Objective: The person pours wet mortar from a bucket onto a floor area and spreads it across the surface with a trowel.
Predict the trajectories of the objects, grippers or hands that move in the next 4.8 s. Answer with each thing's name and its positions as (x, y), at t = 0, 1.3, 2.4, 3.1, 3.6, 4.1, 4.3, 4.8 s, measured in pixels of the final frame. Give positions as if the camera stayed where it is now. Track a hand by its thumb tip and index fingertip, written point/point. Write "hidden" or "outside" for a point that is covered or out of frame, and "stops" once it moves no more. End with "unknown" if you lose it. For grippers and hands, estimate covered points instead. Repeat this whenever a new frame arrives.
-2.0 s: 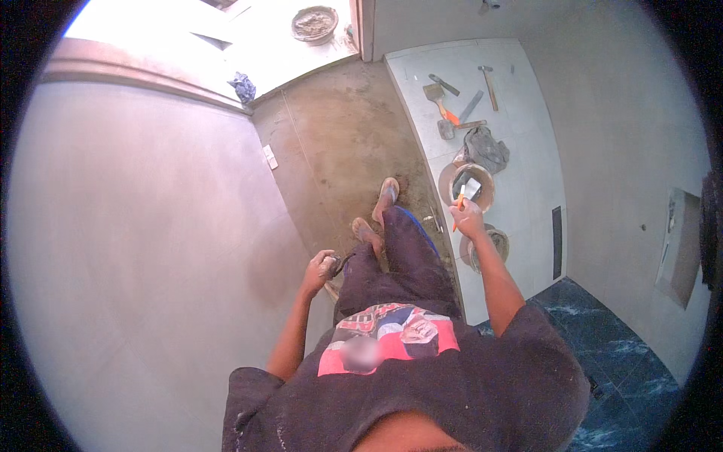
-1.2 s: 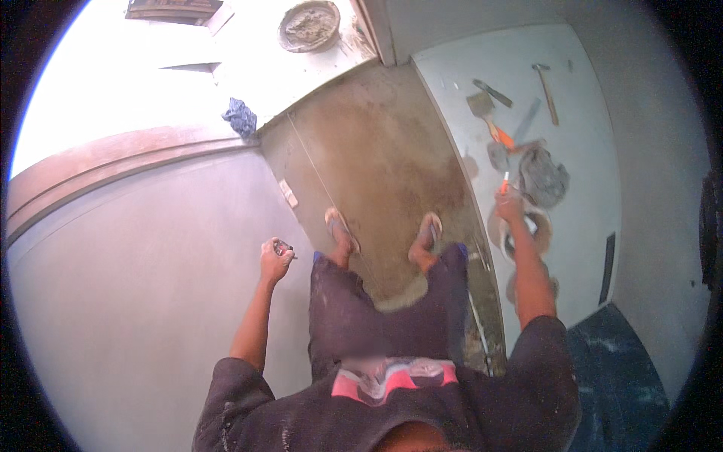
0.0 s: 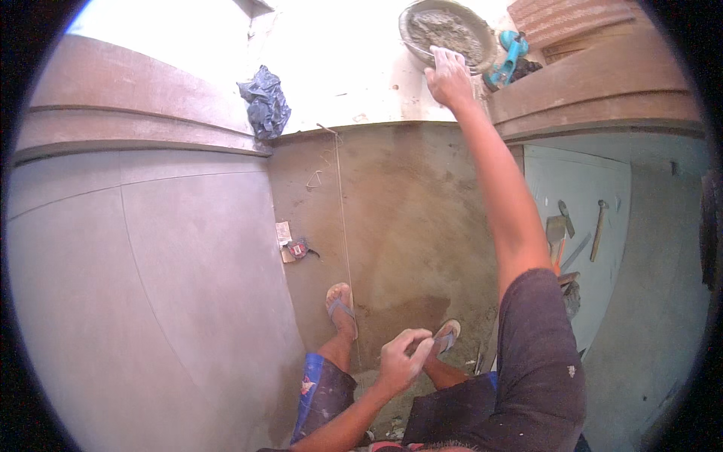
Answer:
pale mortar bucket with wire handle: (447, 38) (435, 348) (502, 371) (511, 385) (502, 355) (500, 328) (519, 357) (481, 306)
left hand: (427, 344)/(420, 330) (377, 281)/(406, 276) (428, 234)/(408, 227) (419, 238)/(416, 225) (428, 234)/(423, 220) (421, 235)/(415, 224) (420, 228)/(415, 214) (439, 243)/(437, 216)
right hand: (429, 67)/(435, 48) (456, 326)/(460, 327) (479, 231)/(475, 229) (482, 245)/(475, 243) (477, 242)/(470, 238) (473, 249)/(466, 244) (484, 243)/(476, 238) (523, 243)/(508, 225)

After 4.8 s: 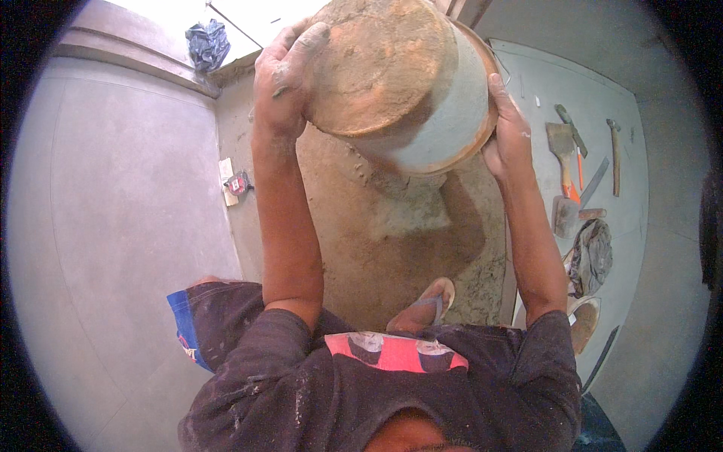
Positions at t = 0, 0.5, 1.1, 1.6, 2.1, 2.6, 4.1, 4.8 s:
pale mortar bucket with wire handle: (401, 85) (388, 77) (378, 53) (383, 54) (381, 59) outside outside outside
pale mortar bucket with wire handle: hidden hidden hidden hidden hidden hidden (546, 403) (510, 407)
left hand: (322, 34)/(331, 26) (315, 45)/(325, 34) (297, 31)/(306, 20) (286, 38)/(301, 30) (297, 73)/(320, 69) (296, 78)/(310, 76) (471, 411)/(514, 398) (478, 329)/(473, 334)
right hand: (497, 81)/(475, 78) (464, 68)/(451, 74) (450, 43)/(442, 49) (445, 37)/(435, 49) (409, 24)/(430, 39) outside (529, 399)/(532, 402) (533, 436)/(530, 434)

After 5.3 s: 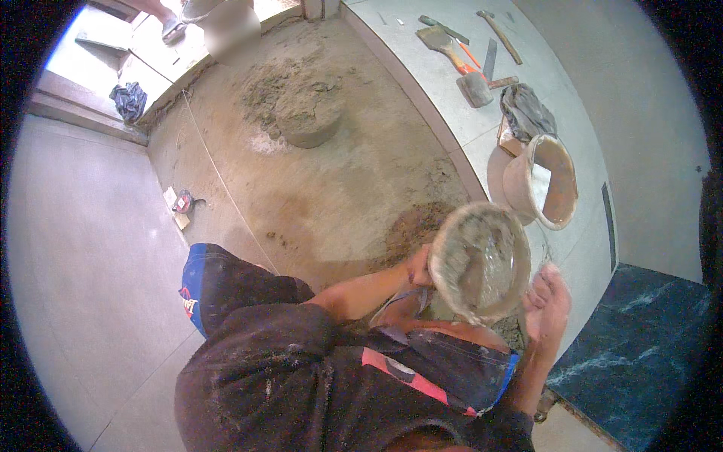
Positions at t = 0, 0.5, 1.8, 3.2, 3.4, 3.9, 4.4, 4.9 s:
pale mortar bucket with wire handle: (479, 262) (397, 176) (374, 155) (372, 54) (379, 68) (332, 60) outside outside
left hand: (446, 245)/(462, 251) (370, 160)/(400, 159) (349, 136)/(329, 143) (328, 28)/(318, 39) (330, 41)/(303, 46) (263, 27)/(265, 25) outside outside
right hand: (551, 266)/(546, 274) (495, 143)/(496, 159) (419, 140)/(427, 148) (360, 77)/(366, 72) (351, 86)/(361, 81) (552, 143)/(572, 139) (544, 223)/(551, 217) (550, 225)/(556, 221)

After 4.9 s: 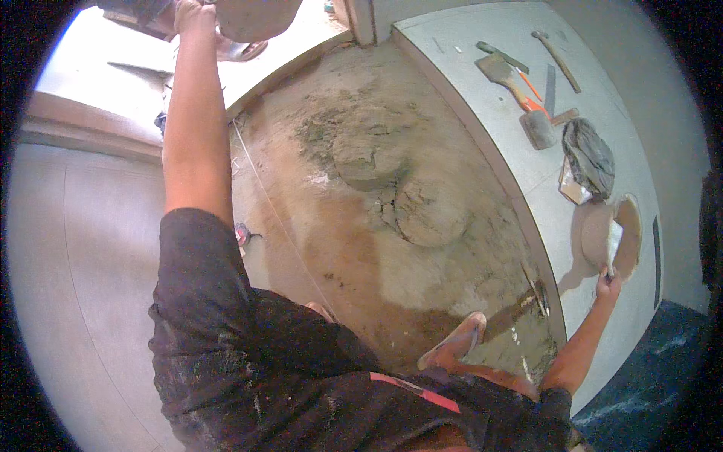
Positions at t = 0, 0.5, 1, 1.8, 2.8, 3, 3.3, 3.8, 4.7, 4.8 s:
tan water bucket with sponge: (611, 236) (653, 252) stops
left hand: (215, 12)/(217, 5) (219, 18)/(214, 11) (229, 122)/(230, 116) (300, 307)/(321, 274) (347, 332)/(350, 307) (366, 332)/(366, 302) (349, 360)/(329, 320) (241, 425)/(212, 373) outside outside
right hand: (615, 274)/(622, 270) (637, 267)/(645, 265) (599, 278)/(601, 271) (555, 213)/(562, 211) (483, 372)/(486, 367) (514, 366)/(517, 361) (594, 367)/(597, 359) unknown

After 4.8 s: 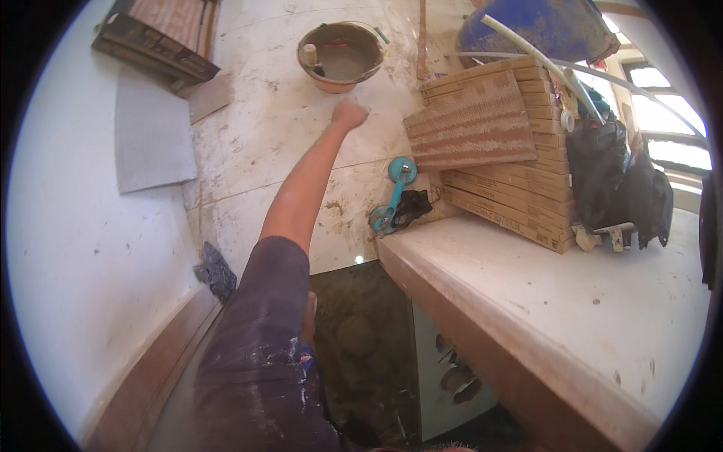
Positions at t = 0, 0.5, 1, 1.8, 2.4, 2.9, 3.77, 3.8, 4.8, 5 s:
orange bucket with yellow handle: (340, 56) (340, 56) (336, 58) (337, 358) (387, 451) outside (451, 432) (453, 431) (456, 408) (456, 408)
wooden-handled trowel: (313, 60) (313, 60) (304, 63) (341, 327) (391, 400) (430, 450) outside outside (446, 444) (432, 430)
left hand: (371, 109)/(359, 101) (376, 84)/(362, 67) (359, 61)/(355, 70) (358, 388)/(340, 382) outside outside (438, 449)/(435, 444) (439, 447)/(437, 442) (405, 426)/(402, 418) (365, 431)/(360, 420)

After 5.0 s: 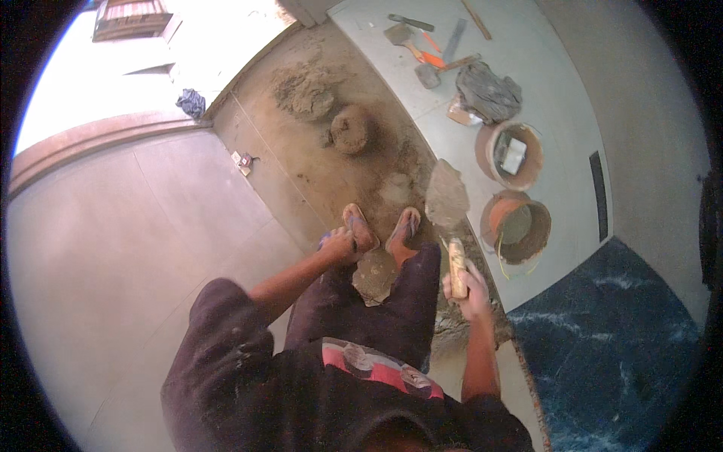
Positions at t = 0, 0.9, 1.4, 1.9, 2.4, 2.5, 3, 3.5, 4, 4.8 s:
wooden-handled trowel: (451, 220) (359, 134) (364, 131) (367, 131) (369, 128) (374, 120) (391, 107) (390, 96) (391, 109) (394, 103)
left hand: (360, 255)/(353, 237) (307, 209)/(286, 201) (310, 215)/(292, 203) (305, 237)/(284, 212) (301, 236)/(279, 212) (302, 234)/(280, 210) (301, 213)/(283, 199) (299, 217)/(281, 206) (299, 217)/(281, 207) (299, 213)/(284, 200)
right hand: (464, 268)/(455, 258) (379, 144)/(391, 138) (388, 143)/(399, 137) (387, 139)/(398, 131) (390, 134)/(402, 127) (392, 130)/(404, 123) (401, 125)/(414, 120) (397, 112)/(408, 109) (399, 132)/(405, 134) (400, 125)/(408, 116)

